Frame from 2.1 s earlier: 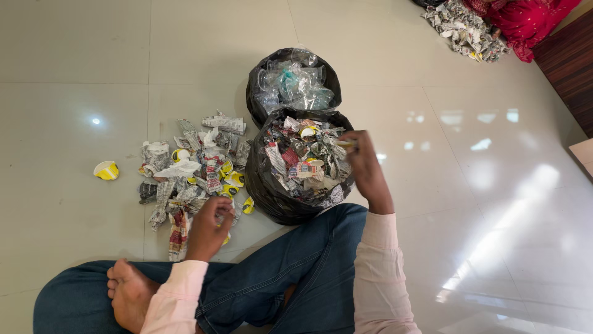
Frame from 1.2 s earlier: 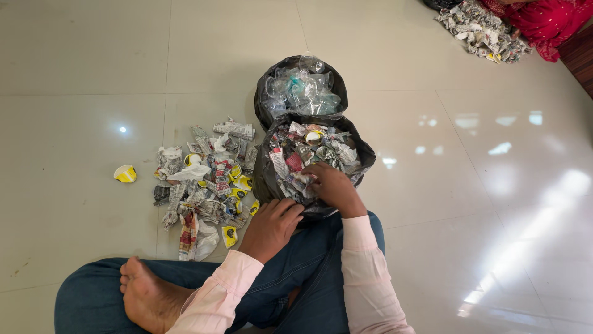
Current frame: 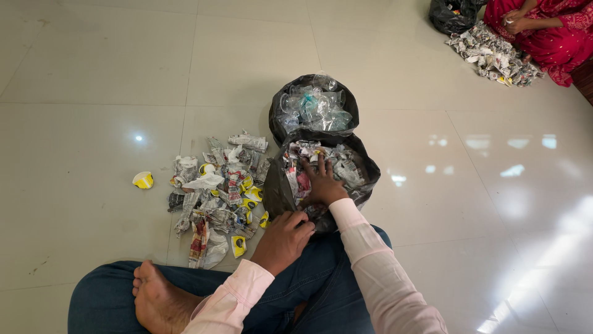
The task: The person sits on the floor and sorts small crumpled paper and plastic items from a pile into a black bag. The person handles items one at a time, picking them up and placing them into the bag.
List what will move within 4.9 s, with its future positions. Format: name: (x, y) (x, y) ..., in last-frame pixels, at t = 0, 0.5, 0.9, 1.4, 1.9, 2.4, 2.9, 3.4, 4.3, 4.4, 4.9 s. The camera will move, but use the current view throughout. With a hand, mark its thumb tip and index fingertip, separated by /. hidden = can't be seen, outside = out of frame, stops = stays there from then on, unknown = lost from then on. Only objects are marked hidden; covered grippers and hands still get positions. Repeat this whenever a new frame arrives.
left hand: (310, 234)/(311, 227) (309, 235)/(308, 226) (288, 214)/(291, 202) (284, 222)/(290, 203) (286, 223)/(289, 202) (279, 223)/(286, 207) (259, 221)/(251, 198) (187, 213)/(181, 209) (215, 234)/(211, 212) (217, 233)/(211, 212) (187, 178)/(185, 167)
right hand: (300, 208)/(303, 159) (300, 207)/(309, 157) (290, 204)/(282, 176) (306, 200)/(320, 161) (328, 197)/(328, 192) (338, 217)/(340, 210) (337, 210)/(339, 206) (252, 257)/(256, 241) (242, 239)/(245, 231) (237, 232)/(239, 224) (231, 235)/(232, 230)

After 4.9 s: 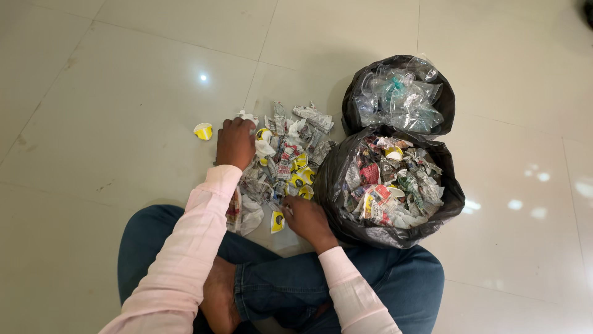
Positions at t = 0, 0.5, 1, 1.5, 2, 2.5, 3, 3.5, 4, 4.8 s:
white crumpled tissue: (264, 147) (266, 144) (277, 182) hidden hidden hidden (369, 169) stops
flattened yellow cup with dark label: (277, 222) (277, 222) (277, 222) (277, 222) (277, 222) (277, 222) (277, 222) (277, 222) (277, 222) (286, 211)
left hand: (253, 139)/(254, 128) (262, 146)/(257, 140) (277, 190)/(271, 190) (276, 192)/(285, 192) (283, 192)/(289, 193) (287, 198)/(292, 199) (290, 200)/(294, 202) (289, 199)/(292, 196) (252, 185)/(247, 179) (249, 191)/(242, 192)
right hand: (283, 210)/(285, 205) (283, 203)/(283, 198) (284, 212)/(289, 190) (307, 206)/(298, 190) (518, 204)/(489, 217) (465, 189)/(452, 191) (427, 178)/(435, 162) (550, 192)/outside (286, 222)/(283, 208) (290, 211)/(289, 205)

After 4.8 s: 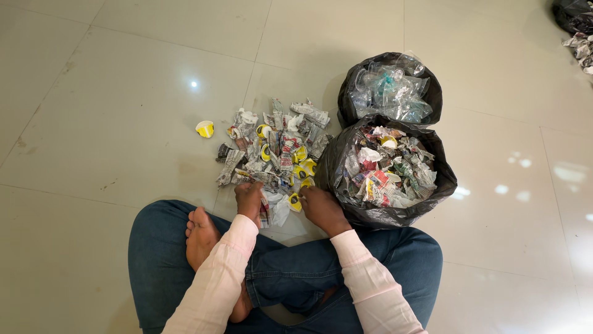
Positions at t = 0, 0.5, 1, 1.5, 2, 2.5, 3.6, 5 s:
small crumpled newspaper scrap: (265, 178) (265, 178) (276, 167) (290, 170) (317, 175) (322, 185) hidden (397, 131)
left hand: (259, 183)/(252, 185) (257, 180)/(247, 178) (282, 176)/(283, 171) (291, 182)/(292, 178) (281, 177)/(289, 175) (276, 173)/(283, 174) (285, 178)/(291, 179) (291, 180)/(296, 182)
right hand: (300, 200)/(299, 195) (292, 192)/(287, 179) (296, 189)/(301, 176) (294, 192)/(295, 166) (311, 181)/(303, 165) (318, 179)/(309, 185) (465, 150)/(453, 162) (431, 161)/(423, 148)

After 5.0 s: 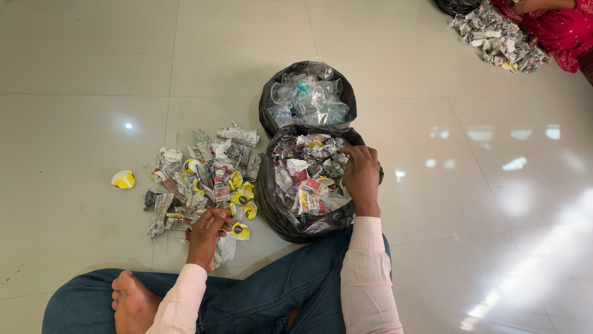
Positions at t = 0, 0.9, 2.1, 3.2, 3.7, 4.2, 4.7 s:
crumpled grey newspaper strip: hidden hidden (196, 206) (234, 206) (237, 213) (236, 219) (261, 220)
left hand: (223, 215)/(230, 214) (132, 298)/(128, 289) (180, 210)/(176, 207) (236, 218)/(240, 215) (233, 216)/(231, 214) (234, 223)/(238, 214) (218, 215)/(224, 213)
right hand: (351, 160)/(341, 149) (222, 255)/(210, 250) (205, 211)/(199, 203) (241, 222)/(241, 201) (251, 209)/(252, 204) (247, 227)/(225, 209) (259, 223)/(257, 218)

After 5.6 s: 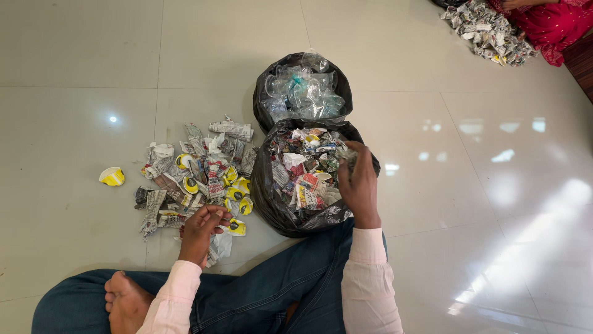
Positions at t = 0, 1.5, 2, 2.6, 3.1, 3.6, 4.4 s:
yellow and white crushed cup: (112, 176) (112, 176) (112, 176) (112, 176) (109, 183) (133, 194) (238, 205)
crumpled grey newspaper strip: (348, 160) (334, 187) stops
red printed newspaper strip: (200, 256) (200, 256) (200, 256) (208, 241) (196, 253) (199, 247) hidden
left hand: (219, 214)/(225, 211) (216, 218)/(219, 210) (189, 226)/(178, 225) (195, 219)/(190, 217) (117, 189)/(105, 184) (126, 199)/(125, 192) (239, 206)/(240, 202)
right hand: (343, 161)/(348, 144) (268, 199)/(266, 194) (242, 251)/(235, 244) (226, 274)/(212, 265) (218, 247)/(211, 244) (216, 243)/(212, 239) (251, 210)/(244, 194)

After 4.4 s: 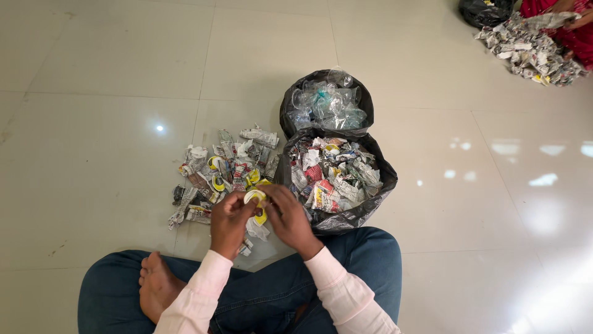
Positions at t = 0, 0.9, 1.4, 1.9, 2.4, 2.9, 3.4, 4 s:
yellow and white crushed cup: (255, 199) (304, 176) stops
small white paper scrap: (243, 147) (243, 147) (243, 147) (243, 147) (243, 147) (243, 147) (243, 147) (230, 159)
left hand: (256, 200)/(257, 197) (286, 199)/(286, 177) (298, 204)/(287, 174) (208, 203)/(201, 191) (230, 211)/(221, 202) (232, 237)/(227, 222) (230, 232)/(227, 221) (222, 196)/(226, 195)
right hand: (266, 203)/(260, 187) (307, 184)/(307, 168) (308, 203)/(314, 169) (296, 182)/(297, 182) (249, 229)/(253, 217) (248, 222)/(249, 214) (241, 181)/(247, 162) (233, 199)/(229, 179)

